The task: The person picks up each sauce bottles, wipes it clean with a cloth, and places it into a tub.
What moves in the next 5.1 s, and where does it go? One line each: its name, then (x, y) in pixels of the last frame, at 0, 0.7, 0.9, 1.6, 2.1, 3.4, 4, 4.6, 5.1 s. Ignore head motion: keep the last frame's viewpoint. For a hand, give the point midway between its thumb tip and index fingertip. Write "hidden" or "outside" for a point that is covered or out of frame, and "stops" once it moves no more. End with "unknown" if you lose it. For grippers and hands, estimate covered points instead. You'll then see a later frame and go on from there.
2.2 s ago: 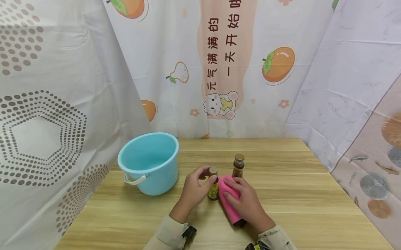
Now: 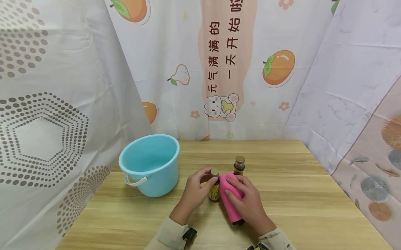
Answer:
pink cloth: (230, 198) (230, 201) (230, 202) (230, 205) (230, 205) (230, 200) (231, 203) (231, 206) (231, 206)

